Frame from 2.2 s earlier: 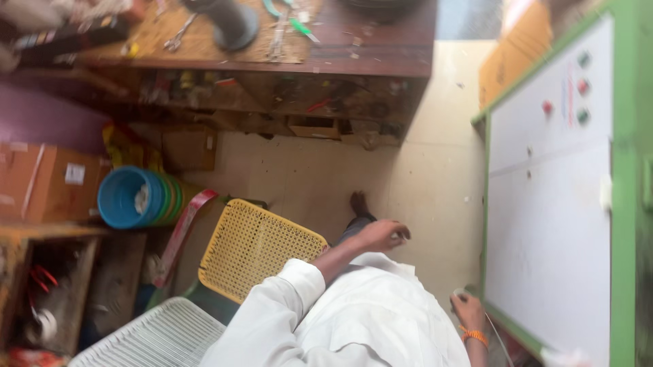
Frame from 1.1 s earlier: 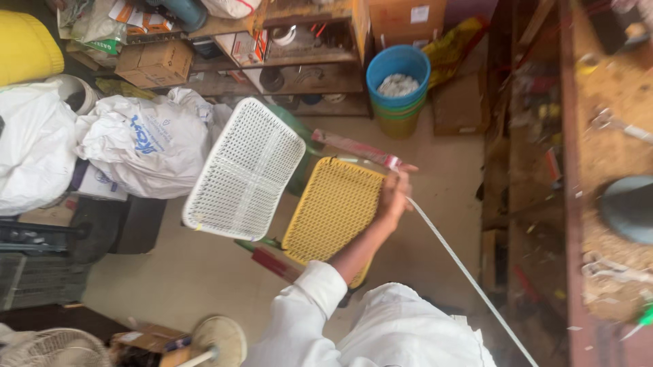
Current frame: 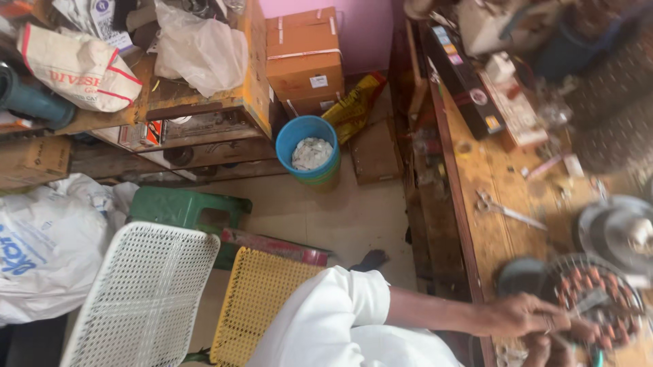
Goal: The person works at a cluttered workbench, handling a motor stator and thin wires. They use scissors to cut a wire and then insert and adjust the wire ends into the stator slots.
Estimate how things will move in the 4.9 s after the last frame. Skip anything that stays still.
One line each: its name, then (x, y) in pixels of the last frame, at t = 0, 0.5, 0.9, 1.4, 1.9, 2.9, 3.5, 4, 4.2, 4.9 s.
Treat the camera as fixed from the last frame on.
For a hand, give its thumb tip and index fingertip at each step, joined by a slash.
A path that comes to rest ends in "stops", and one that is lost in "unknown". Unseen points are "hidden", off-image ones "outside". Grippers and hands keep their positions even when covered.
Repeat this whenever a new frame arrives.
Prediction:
long thin white wire sleeve: outside (502, 332) outside outside outside outside outside outside outside outside
large steel scissors: outside outside outside outside outside outside (526, 366) outside outside outside
left hand: (557, 319)/(569, 323) (551, 314)/(571, 330) (581, 355)/(628, 340) outside outside outside (559, 357)/(562, 359) (553, 354)/(551, 357) (553, 357)/(557, 360) outside
right hand: (559, 335)/(554, 331) (554, 336)/(545, 323) outside/(554, 355) outside outside outside outside/(511, 365) outside outside outside

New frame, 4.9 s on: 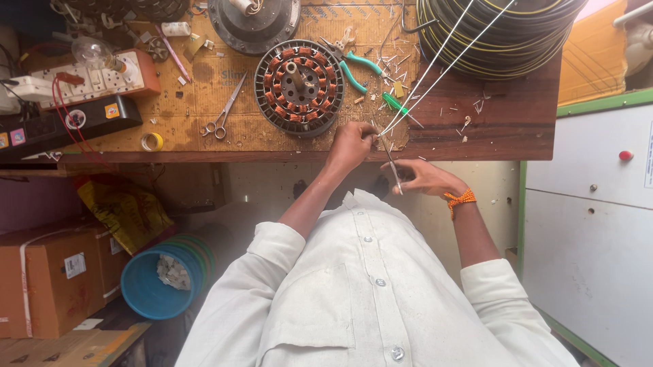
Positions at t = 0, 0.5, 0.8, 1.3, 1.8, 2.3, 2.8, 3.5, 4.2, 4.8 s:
long thin white wire sleeve: (449, 63) (468, 54) (493, 40) (494, 32) (505, 25) outside hidden hidden (435, 180) (434, 180)
large steel scissors: (391, 163) (402, 153) (410, 151) (413, 158) (550, 96) (561, 91) (540, 97) (512, 103) (499, 102) (518, 105)
short white sleeve pieces: hidden hidden hidden hidden hidden hidden (395, 82) (438, 109) (438, 105) hidden
left hand: (374, 136)/(379, 132) (383, 137)/(379, 111) (393, 141)/(411, 118) (398, 148)/(410, 140) (403, 149)/(414, 145) (413, 107)/(425, 85) (398, 93)/(402, 83) (440, 113)/(444, 108) (440, 115)/(443, 107) (436, 109)/(441, 96)
right hand: (392, 195)/(381, 170) (418, 205)/(406, 193) (434, 216)/(418, 197) (433, 219)/(424, 199) (470, 141)/(464, 121) (522, 64)/(540, 58) unknown

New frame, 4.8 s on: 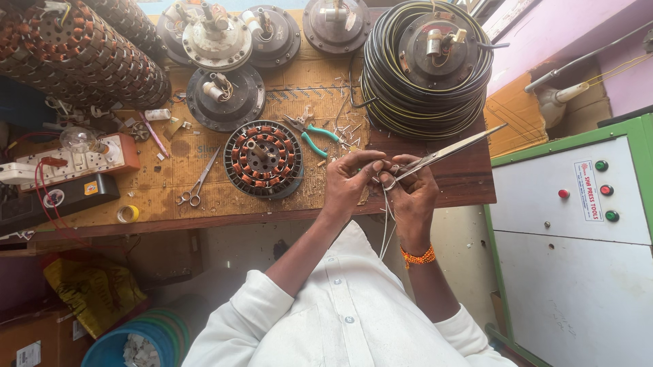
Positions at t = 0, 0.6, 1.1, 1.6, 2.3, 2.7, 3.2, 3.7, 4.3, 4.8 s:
long thin white wire sleeve: (387, 224) (386, 224) (373, 218) (387, 211) (450, 188) (413, 135) (420, 153) (414, 158) (424, 149) (424, 149)
large steel scissors: (437, 156) (430, 158) (427, 168) (412, 184) (374, 188) (439, 192) (366, 194) (360, 194) (371, 162) (375, 160)
short white sleeve pieces: hidden hidden hidden hidden hidden hidden hidden hidden (284, 231) (260, 219)
left hand: (378, 164)/(382, 154) (379, 165)/(382, 149) (375, 162)/(379, 148) (375, 177)/(379, 156) (360, 197)/(357, 195) (339, 164)/(345, 170) (352, 181)/(355, 191) (343, 177)/(345, 188) (284, 234)/(292, 234) (258, 222)/(268, 226)
right hand: (384, 173)/(395, 158) (383, 172)/(395, 158) (378, 174)/(390, 162) (385, 177)/(395, 171) (369, 193)/(369, 181) (391, 208)/(389, 195) (370, 238)/(356, 220) (372, 235)/(364, 226) (376, 184)/(382, 171) (331, 171)/(323, 152)

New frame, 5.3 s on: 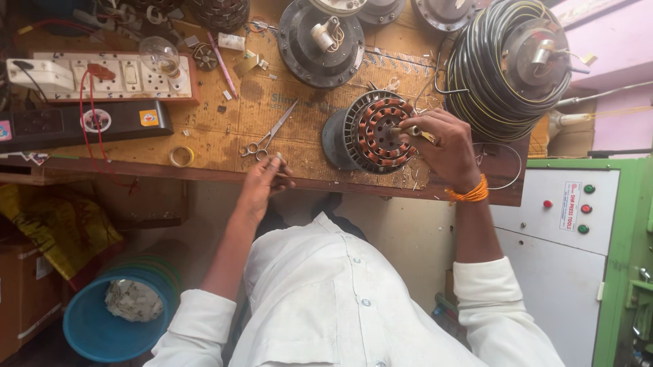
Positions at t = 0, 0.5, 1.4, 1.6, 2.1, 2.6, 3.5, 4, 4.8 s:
round motor stator with copper coils: (383, 131) (373, 147) stops
short white sleeve pieces: (279, 156) (272, 146) (300, 135) (298, 135) (309, 123) (309, 104) (391, 88) (397, 93) (400, 96)
left hand: (278, 158)/(285, 165) (271, 150)/(278, 156) (298, 140)/(306, 145) (296, 141)/(304, 146) (306, 129)/(314, 133) (307, 107)/(310, 104) (395, 88)/(391, 86) (402, 94)/(397, 93) (405, 97)/(399, 95)
right hand: (402, 138)/(403, 123) (432, 115)/(430, 105) (375, 74)/(379, 72) (429, 47)/(420, 55) (401, 122)/(394, 117) (416, 118)/(403, 117) (415, 111)/(411, 109) stops

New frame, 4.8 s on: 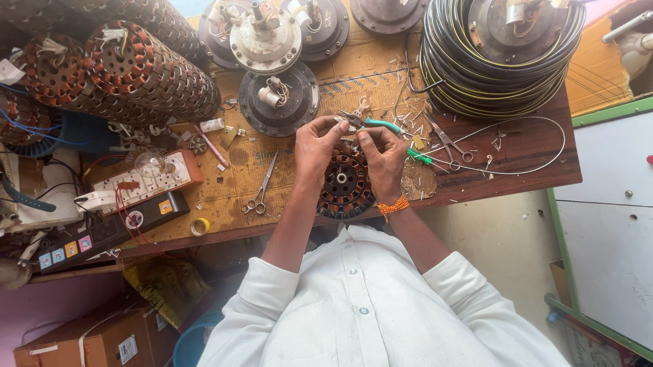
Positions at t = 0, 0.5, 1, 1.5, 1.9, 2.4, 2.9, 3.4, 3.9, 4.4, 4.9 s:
left hand: (347, 124)/(346, 122) (345, 123)/(344, 121) (346, 124)/(345, 122) (345, 125)/(345, 123) (347, 129)/(346, 126) (348, 130)/(347, 126) (347, 129)/(346, 126) (349, 134)/(349, 131) (350, 134)/(350, 131) (352, 139)/(351, 135) (353, 139)/(351, 135)
right hand: (360, 134)/(359, 133) (361, 133)/(360, 133) (358, 133)/(357, 131) (359, 139)/(359, 138) (361, 146)/(362, 143) (359, 148)/(362, 139) (362, 142)/(361, 139) (362, 147)/(361, 142) stops

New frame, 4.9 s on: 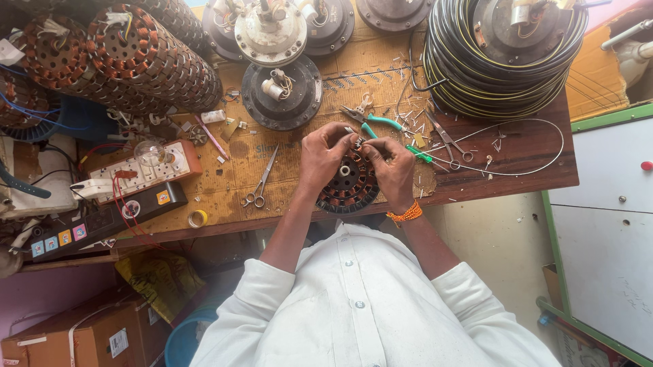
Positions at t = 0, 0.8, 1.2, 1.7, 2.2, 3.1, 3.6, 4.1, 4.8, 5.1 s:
short white sleeve pieces: (350, 131) (351, 133) (357, 140) (353, 128) (352, 127) (345, 120) (358, 114) hidden hidden hidden
left hand: (356, 136)/(355, 131) (357, 138)/(354, 132) (359, 147)/(356, 139) (352, 131)/(353, 126) (356, 131)/(355, 127) (350, 126)/(349, 119) (361, 121)/(357, 113) (371, 131)/(366, 123) (377, 134)/(368, 125) (377, 133)/(368, 124)
right hand: (364, 146)/(365, 143) (366, 152)/(367, 148) (366, 150)/(366, 148) (368, 149)/(368, 146) (367, 149)/(367, 146) (368, 148)/(365, 145) (366, 145)/(365, 139) (370, 140)/(372, 134) (374, 157)/(374, 148) (371, 157)/(371, 150)

